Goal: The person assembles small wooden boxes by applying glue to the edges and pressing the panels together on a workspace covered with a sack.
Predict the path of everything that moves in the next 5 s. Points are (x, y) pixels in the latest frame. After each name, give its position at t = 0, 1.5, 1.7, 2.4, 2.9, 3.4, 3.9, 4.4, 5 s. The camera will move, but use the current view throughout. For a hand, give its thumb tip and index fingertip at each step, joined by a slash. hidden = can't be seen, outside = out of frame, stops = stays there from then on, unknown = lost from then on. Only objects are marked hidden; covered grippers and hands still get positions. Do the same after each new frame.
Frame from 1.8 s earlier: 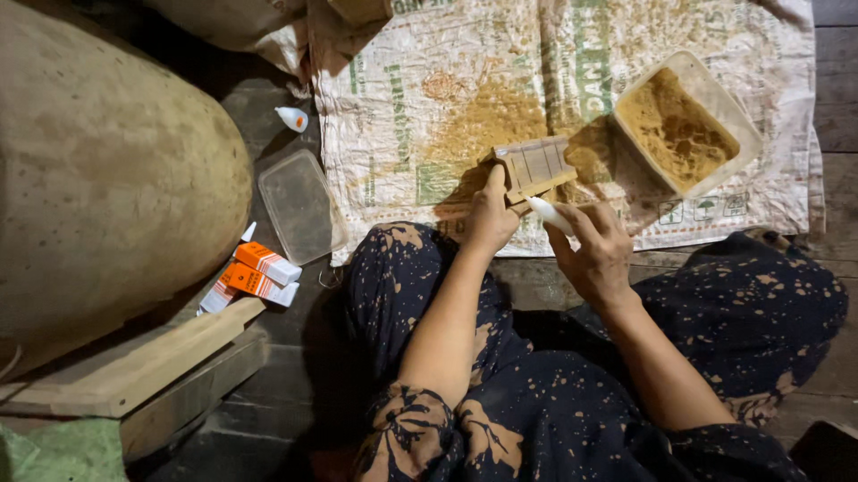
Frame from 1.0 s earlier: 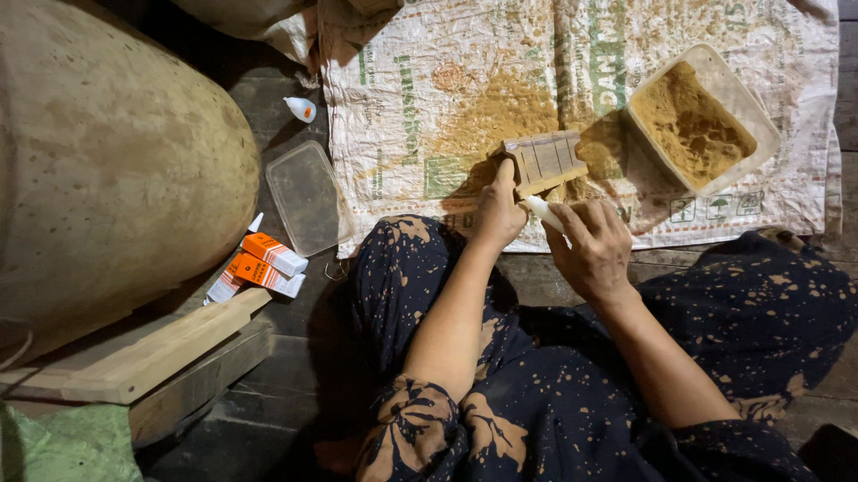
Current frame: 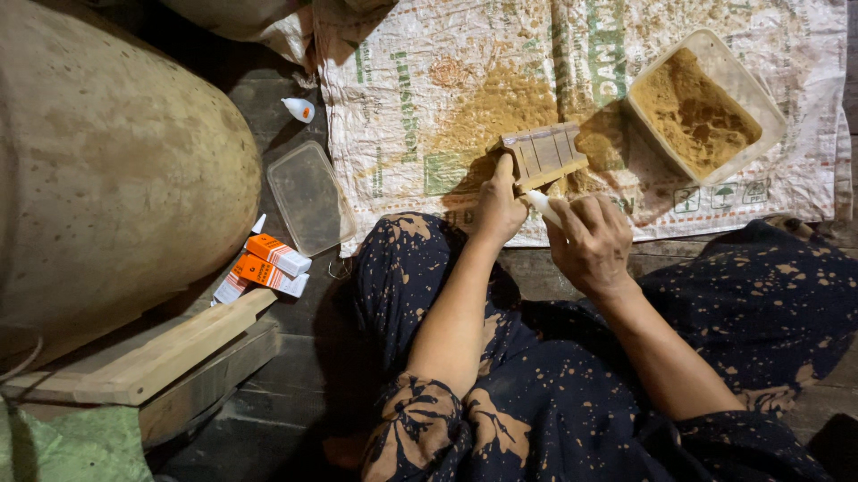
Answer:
white glue squeeze bottle: (544, 208) (582, 192) (588, 191) (606, 186) (579, 205) (572, 207) (565, 209) (568, 207) (653, 176)
right hand: (552, 212)/(552, 206) (584, 198)/(588, 191) (589, 197)/(596, 190) (613, 193)/(616, 188) (582, 210)/(589, 204) (577, 208)/(578, 204) (573, 212)/(571, 207) (572, 207)/(575, 205) (647, 186)/(667, 180)

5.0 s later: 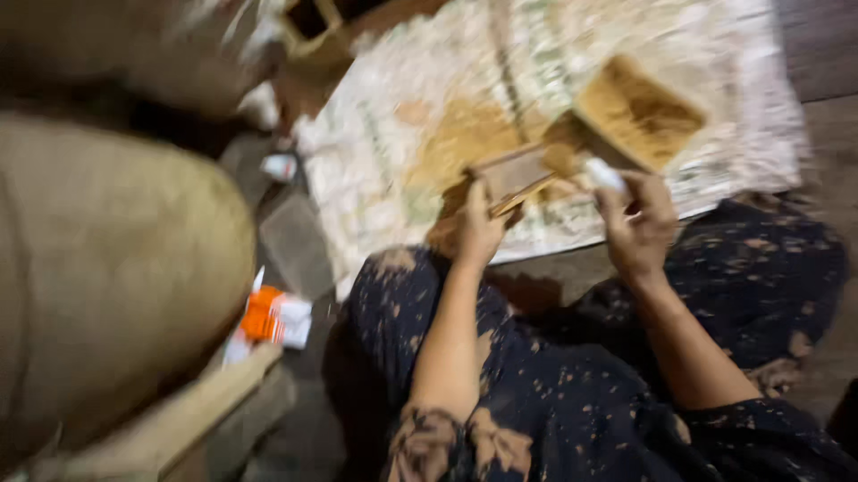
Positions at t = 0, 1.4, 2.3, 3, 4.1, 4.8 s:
small grooved wooden box: (513, 177) (405, 159) (513, 219) (530, 221) (526, 197) (496, 180)
white glue squeeze bottle: (606, 177) outside stops
left hand: (514, 205)/(489, 182) (417, 188)/(393, 184) (510, 227)/(496, 215) (487, 208)/(503, 223) (512, 224)/(501, 214) (500, 204)/(510, 201)
right hand: (606, 186)/(624, 177) (712, 169)/(732, 142) (550, 226)/(546, 211) (588, 185)/(586, 227) (556, 226)/(557, 210) (627, 154)/(629, 140)

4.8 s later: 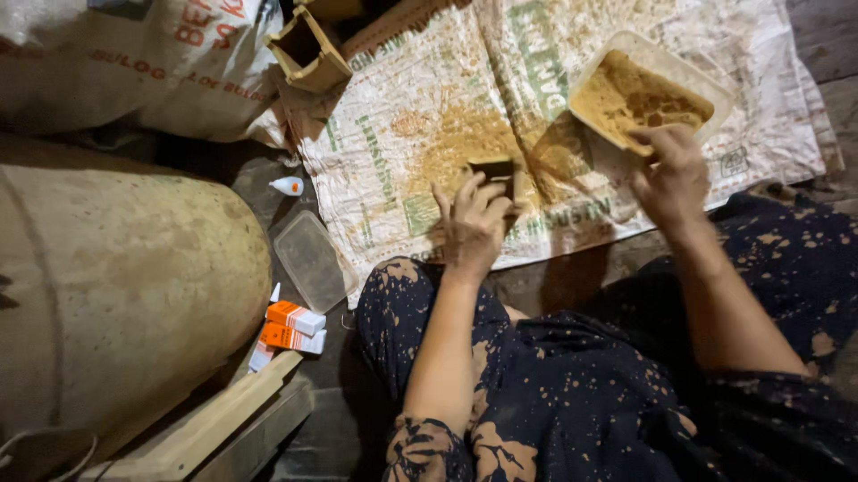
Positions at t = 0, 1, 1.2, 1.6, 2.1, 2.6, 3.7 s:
small grooved wooden box: (491, 187) (507, 194) stops
left hand: (497, 211)/(506, 208) (509, 227)/(482, 156) (501, 221)/(481, 154) (501, 232)/(487, 162) stops
right hand: (626, 152)/(627, 137) (541, 177)/(540, 166) (551, 166)/(545, 158) (540, 182)/(545, 170) (540, 180)/(541, 173) (540, 173)/(527, 168) (547, 159)/(550, 145)

